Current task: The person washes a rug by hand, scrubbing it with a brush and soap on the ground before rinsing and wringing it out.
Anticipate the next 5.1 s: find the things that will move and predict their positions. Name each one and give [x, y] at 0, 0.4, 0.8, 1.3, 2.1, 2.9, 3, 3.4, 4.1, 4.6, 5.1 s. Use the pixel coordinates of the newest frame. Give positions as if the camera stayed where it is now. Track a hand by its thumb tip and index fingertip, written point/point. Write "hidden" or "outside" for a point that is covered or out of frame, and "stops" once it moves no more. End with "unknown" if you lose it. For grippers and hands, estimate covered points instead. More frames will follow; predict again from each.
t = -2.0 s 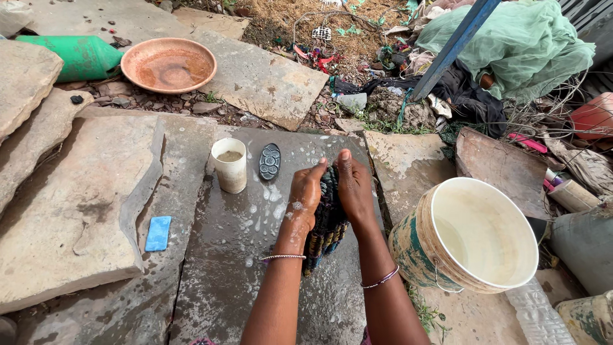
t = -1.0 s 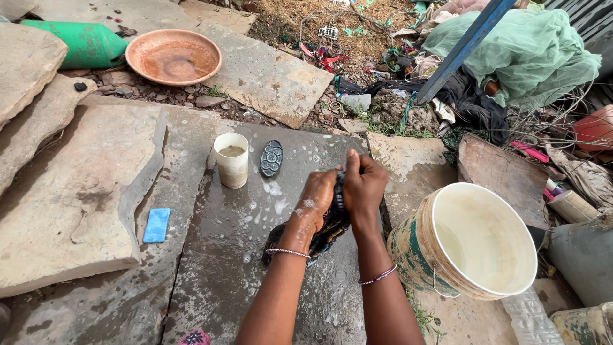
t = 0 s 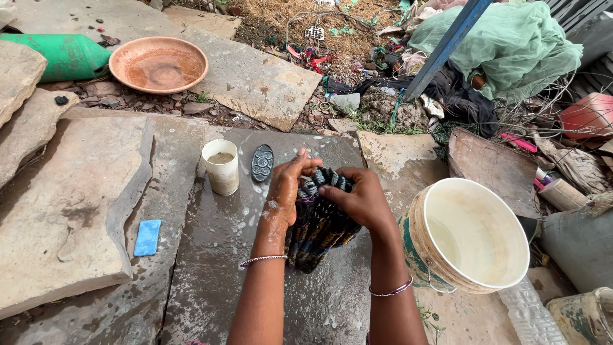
dark multicolored knitted rug: [321, 218] [335, 211] [335, 208] [321, 225] [313, 225] [349, 196] [324, 202] [293, 243] [346, 214] [344, 209] [335, 213]
left hand: [304, 150]/[322, 161] [338, 204]/[327, 179] [321, 174]/[320, 178] [322, 166]/[323, 188] [312, 152]/[309, 181] [315, 156]/[320, 168] [293, 146]/[304, 162] [354, 162]/[355, 184] [346, 153]/[356, 175] [339, 200]/[331, 178] [344, 180]/[336, 166]
right hand: [322, 188]/[327, 180] [356, 169]/[356, 167] [372, 154]/[367, 162] [335, 156]/[338, 175] [315, 174]/[326, 181] [386, 150]/[386, 141] [336, 168]/[331, 167] [355, 152]/[351, 161] [353, 163]/[351, 159] [379, 164]/[388, 162] [350, 187]/[350, 170]

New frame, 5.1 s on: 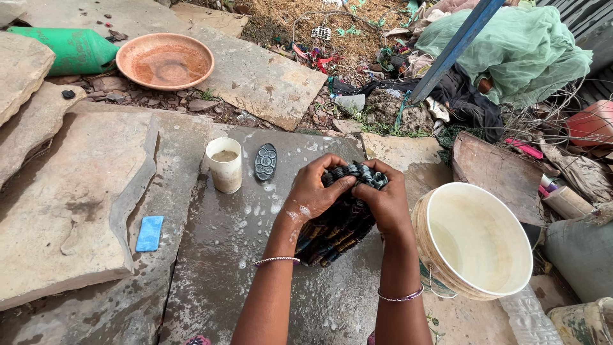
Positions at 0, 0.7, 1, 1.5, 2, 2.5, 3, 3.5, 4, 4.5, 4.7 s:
dark multicolored knitted rug: [340, 216] [339, 208] [361, 183] [290, 193] [290, 190] [283, 188] [317, 195] [312, 187] [288, 206] [310, 197] [313, 196]
left hand: [350, 183]/[342, 170] [345, 166]/[344, 148] [333, 184]/[355, 229] [285, 175]/[306, 163] [300, 175]/[301, 180] [309, 182]/[308, 181] [296, 158]/[325, 172] [270, 164]/[316, 168] [281, 166]/[281, 163] [305, 177]/[293, 170] [309, 179]/[297, 169]
right hand: [356, 190]/[356, 173] [349, 173]/[362, 160] [384, 151]/[411, 128] [287, 195]/[309, 197] [309, 188]/[314, 193] [345, 160]/[353, 162] [313, 212]/[322, 184] [330, 203]/[327, 180] [295, 217]/[306, 206] [336, 202]/[339, 201] [339, 196]/[340, 198]

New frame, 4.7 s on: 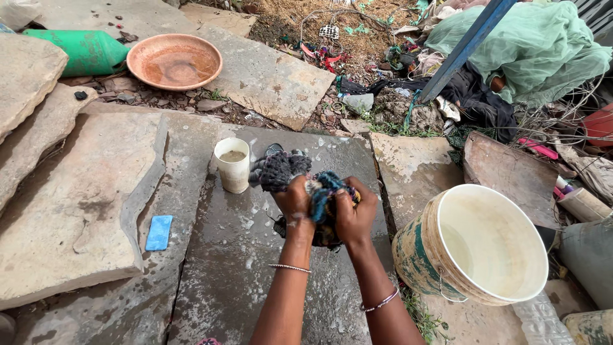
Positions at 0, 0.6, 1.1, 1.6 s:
dark multicolored knitted rug: [312, 195] [314, 178] [337, 236] [334, 226]
left hand: [309, 177]/[297, 168] [327, 188]/[327, 170] [347, 238]/[359, 215] [365, 229]/[352, 219]
right hand: [338, 194]/[339, 196] [354, 183]/[335, 169] [360, 180]/[355, 159] [375, 157]/[379, 170]

